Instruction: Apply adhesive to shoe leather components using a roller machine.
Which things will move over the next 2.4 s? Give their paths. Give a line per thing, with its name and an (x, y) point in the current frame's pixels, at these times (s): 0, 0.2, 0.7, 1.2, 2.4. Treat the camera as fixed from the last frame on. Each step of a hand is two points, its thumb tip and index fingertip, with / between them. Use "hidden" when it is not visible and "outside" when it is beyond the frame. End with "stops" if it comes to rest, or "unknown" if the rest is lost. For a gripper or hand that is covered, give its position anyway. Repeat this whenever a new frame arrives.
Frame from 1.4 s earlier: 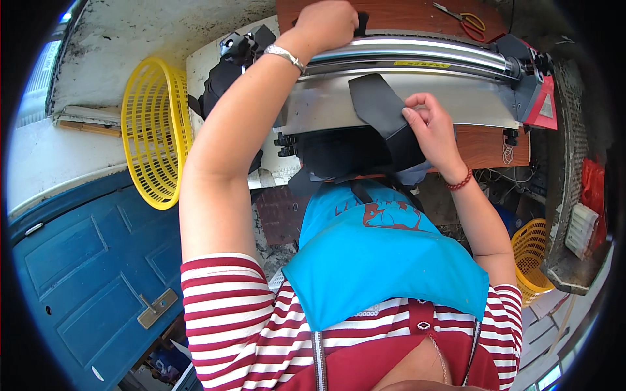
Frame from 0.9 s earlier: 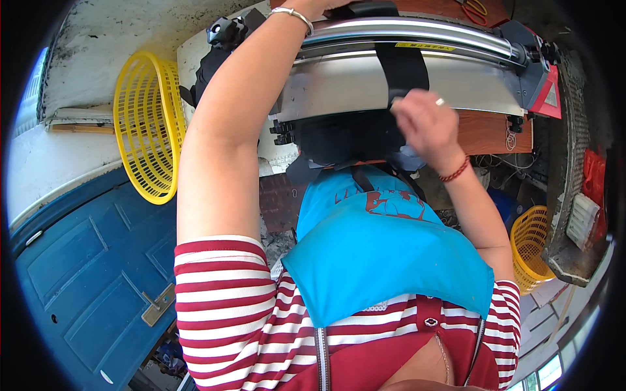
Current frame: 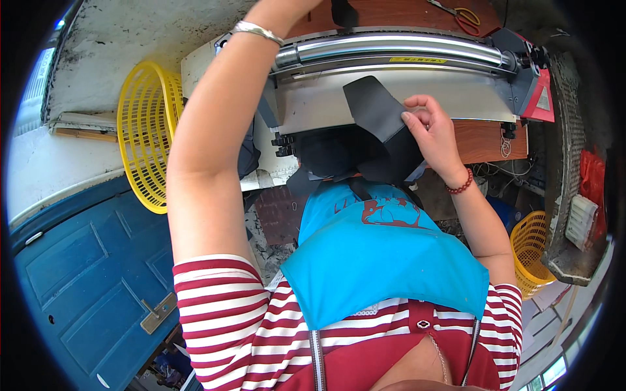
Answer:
black leather piece: (343, 14) (357, 19) (356, 11) hidden hidden
black leather piece: (385, 123) (385, 102) (401, 86) (384, 25) (360, 20)
black leather piece: hidden hidden hidden (335, 152) (401, 106)
left hand: outside (352, 15)/(349, 12) outside outside (347, 16)/(339, 14)
right hand: (402, 115)/(402, 107) (401, 85)/(399, 79) (421, 96)/(422, 93) (342, 152)/(339, 142) (415, 89)/(417, 83)

